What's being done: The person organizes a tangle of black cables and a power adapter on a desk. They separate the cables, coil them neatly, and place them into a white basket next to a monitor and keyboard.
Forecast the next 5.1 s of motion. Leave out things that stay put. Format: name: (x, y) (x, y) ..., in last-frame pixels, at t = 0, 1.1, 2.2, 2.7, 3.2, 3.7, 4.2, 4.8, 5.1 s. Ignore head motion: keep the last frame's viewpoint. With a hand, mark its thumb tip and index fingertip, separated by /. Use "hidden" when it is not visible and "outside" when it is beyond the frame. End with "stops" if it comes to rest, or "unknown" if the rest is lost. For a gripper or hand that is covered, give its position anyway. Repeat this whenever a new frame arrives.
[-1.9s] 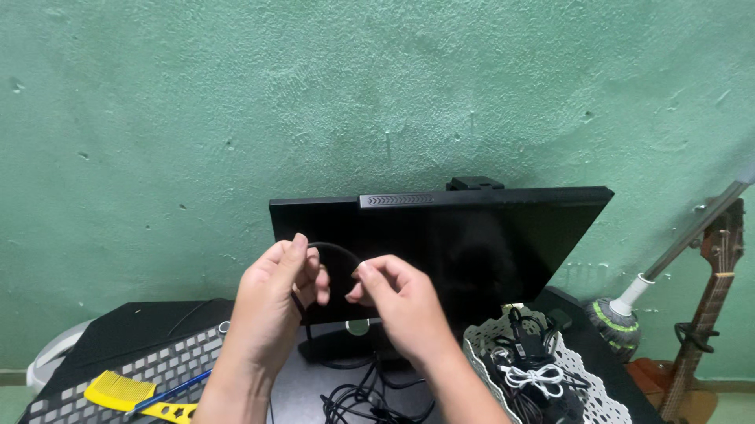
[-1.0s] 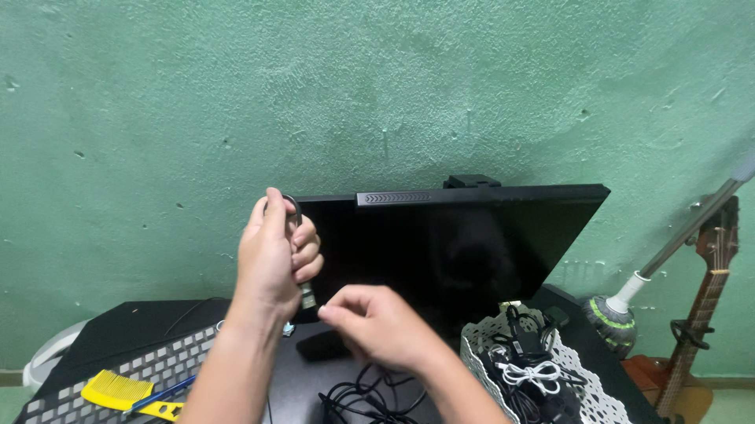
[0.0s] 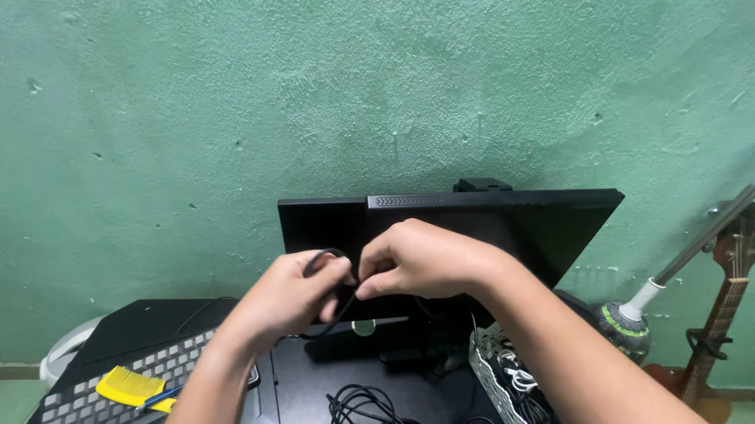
thick black cable with metal plugs: (336, 292) (334, 303) (330, 295) (331, 279) (320, 281) (277, 271) (317, 287) (346, 327) (340, 335)
left hand: (345, 265)/(344, 288) (338, 246)/(363, 295) (351, 296)/(330, 309) (316, 241)/(342, 285) (341, 254)/(343, 284) (246, 215)/(272, 238) (342, 257)/(316, 297) (373, 351)/(361, 336) (369, 341)/(374, 358)
right hand: (362, 298)/(366, 287) (345, 276)/(347, 261) (370, 282)/(378, 286) (356, 260)/(341, 258) (346, 293)/(332, 288) (344, 314)/(336, 311) (353, 334)/(362, 325) (368, 340)/(376, 326) (384, 313)/(384, 306)

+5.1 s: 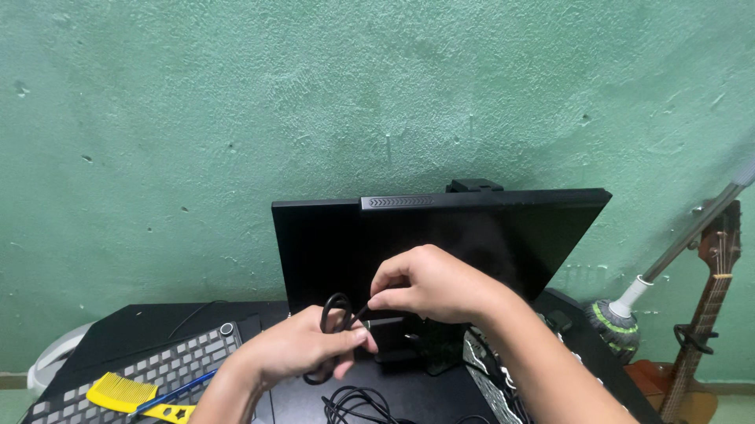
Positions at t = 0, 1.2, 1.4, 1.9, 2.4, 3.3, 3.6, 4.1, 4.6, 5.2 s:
thick black cable with metal plugs: (335, 330) (317, 305) (318, 315) (308, 312) (277, 294) (346, 323) (343, 323) (327, 302) (355, 316) (348, 348)
left hand: (363, 335)/(369, 352) (301, 266)/(321, 302) (294, 273)/(321, 292) (308, 283)/(317, 294) (251, 243)/(265, 259) (380, 323)/(364, 333) (368, 297)/(369, 311) (331, 273)/(342, 304) (370, 302)/(356, 281) (369, 287)/(385, 281)
right hand: (378, 307)/(378, 300) (351, 302)/(337, 293) (337, 309)/(324, 305) (322, 322)/(315, 307) (364, 326)/(363, 336) (383, 312)/(380, 307) (386, 278)/(384, 285) (356, 320)/(350, 297) (361, 378)/(352, 362) (341, 392)/(376, 406)

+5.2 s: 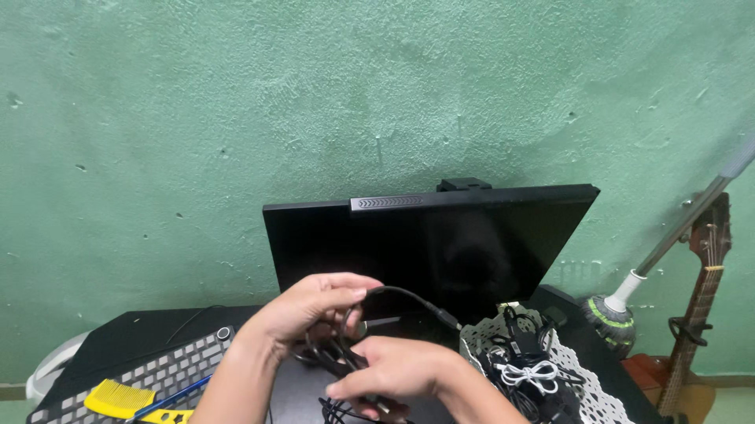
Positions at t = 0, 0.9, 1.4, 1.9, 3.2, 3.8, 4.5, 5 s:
thick black cable with metal plugs: (340, 351) (362, 273) (350, 336) (336, 298) (340, 286) (360, 309) (324, 332) (352, 292)
left hand: (360, 289)/(376, 283) (339, 325)/(329, 332) (348, 328)/(335, 323) (317, 304)/(329, 296) (332, 278)/(326, 306) (355, 328)/(355, 323) (337, 297)/(329, 310) (340, 292)/(351, 296)
right hand: (333, 395)/(368, 408) (360, 292)/(365, 291) (355, 354)/(371, 360) (339, 327)/(330, 329) (340, 307)/(353, 309) (367, 328)/(375, 325) (331, 358)/(331, 348) (359, 287)/(354, 297)

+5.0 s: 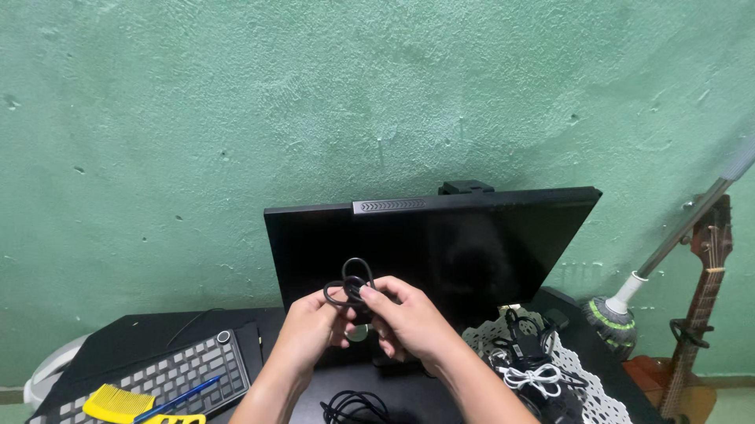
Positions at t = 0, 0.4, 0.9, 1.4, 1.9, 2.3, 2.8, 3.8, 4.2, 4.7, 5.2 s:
thick black cable with metal plugs: (356, 294) (358, 291) (361, 293) (364, 299) (370, 299) (374, 297) (374, 302) (374, 306) stops
left hand: (345, 294)/(356, 298) (354, 294)/(360, 282) (358, 283)/(358, 282) (349, 275)/(346, 267) (355, 270)/(362, 263) (354, 268)/(359, 265) (354, 271)/(362, 271) (357, 274)/(365, 271) (358, 274)/(364, 274) (358, 283)/(362, 269) (361, 274)/(368, 273)
right hand: (364, 289)/(359, 300) (371, 285)/(362, 302) (371, 291)/(363, 292) (376, 288)/(361, 285) (385, 282)/(368, 273) (387, 282)/(370, 271) (388, 285)/(372, 275) (391, 292)/(375, 281) (390, 292)/(373, 281) (386, 291)/(372, 289) (397, 288)/(377, 293)

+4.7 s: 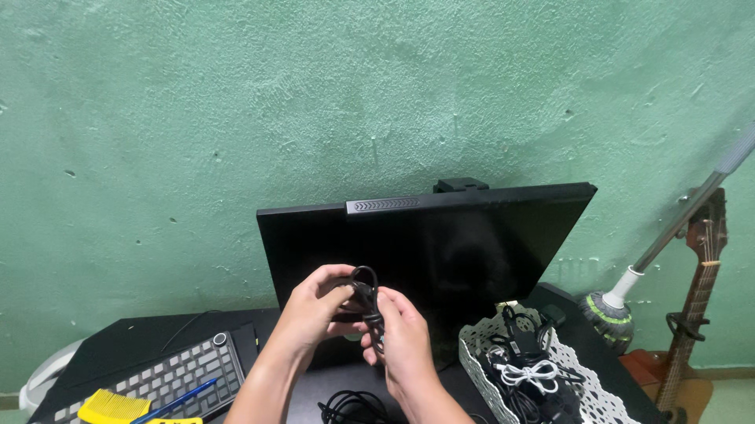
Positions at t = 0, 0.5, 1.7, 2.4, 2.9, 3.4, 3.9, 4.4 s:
thick black cable with metal plugs: (370, 311) (375, 310) (372, 314) (376, 327) (385, 324) (378, 323) (377, 313) (335, 328)
left hand: (352, 286)/(357, 272) (356, 277)/(363, 276) (351, 287)/(354, 282) (365, 303)/(369, 291) (371, 315)/(370, 297) (369, 317)/(357, 316) (359, 307)/(356, 305) (327, 330)/(329, 336)
right hand: (382, 294)/(367, 291) (392, 290)/(373, 295) (380, 291)/(361, 293) (374, 294)/(361, 322) (376, 294)/(371, 318) (360, 298)/(355, 312) (359, 287)/(358, 304) (341, 329)/(337, 312)

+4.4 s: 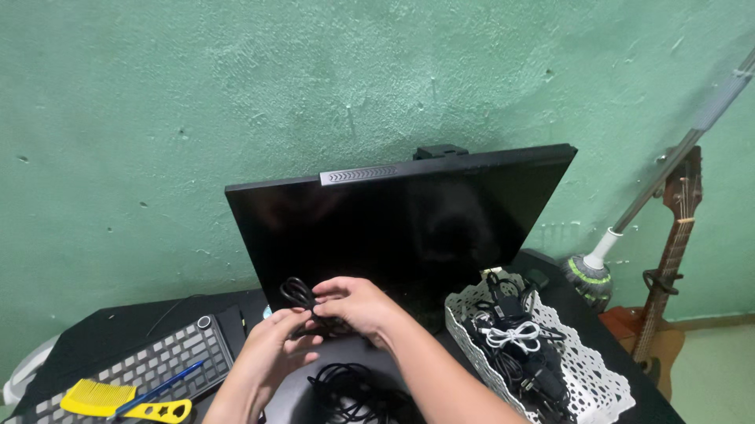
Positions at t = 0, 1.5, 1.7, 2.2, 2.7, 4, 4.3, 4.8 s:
thick black cable with metal plugs: (313, 309) (384, 378) (385, 367) (390, 359) (489, 302) (568, 342) stops
black power adapter with tangled cords: (357, 396) (357, 396) (357, 396) (357, 396) (357, 396) (425, 379) (404, 386) (389, 391)
left hand: (304, 311)/(307, 317) (360, 372)/(365, 370) (366, 360)/(371, 362) (369, 351)/(376, 355) (478, 317)/(476, 309) (340, 354)/(344, 350) (344, 389)/(350, 390) (373, 391)/(377, 403)
right hand: (318, 309)/(313, 293) (377, 364)/(373, 382) (382, 359)/(371, 357) (393, 349)/(385, 354) (483, 311)/(481, 303) outside/(395, 380) outside/(404, 376) outside/(402, 367)

